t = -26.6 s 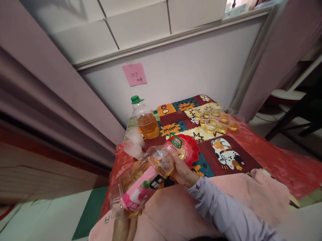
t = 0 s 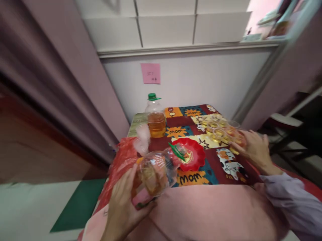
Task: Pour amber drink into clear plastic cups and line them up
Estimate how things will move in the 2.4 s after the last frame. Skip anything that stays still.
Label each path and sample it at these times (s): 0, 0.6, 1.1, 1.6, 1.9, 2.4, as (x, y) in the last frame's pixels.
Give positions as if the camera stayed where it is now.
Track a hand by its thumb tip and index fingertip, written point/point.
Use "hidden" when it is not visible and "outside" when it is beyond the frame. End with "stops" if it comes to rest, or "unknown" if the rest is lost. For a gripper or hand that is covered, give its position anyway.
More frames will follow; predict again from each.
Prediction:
clear drink bottle with pink label and green handle: (155, 174) (154, 178) (155, 181) (155, 181) (155, 181) (151, 177)
clear plastic cup: (141, 146) (138, 149) (139, 149) (140, 150) (135, 147) (185, 154)
left hand: (152, 196)/(134, 166) (152, 205)/(129, 172) (154, 212)/(130, 173) (154, 211)/(132, 172) (154, 211)/(133, 172) (152, 198)/(133, 167)
right hand: (229, 139)/(233, 132) (150, 149)/(146, 148) unknown

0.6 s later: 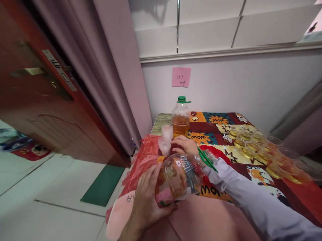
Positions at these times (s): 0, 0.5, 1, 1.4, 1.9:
clear plastic cup: (165, 145) (165, 146) (166, 147) (163, 143) (213, 161)
left hand: (173, 202)/(159, 165) (175, 210)/(159, 166) (175, 209)/(160, 166) (175, 209)/(161, 166) (175, 196)/(161, 161)

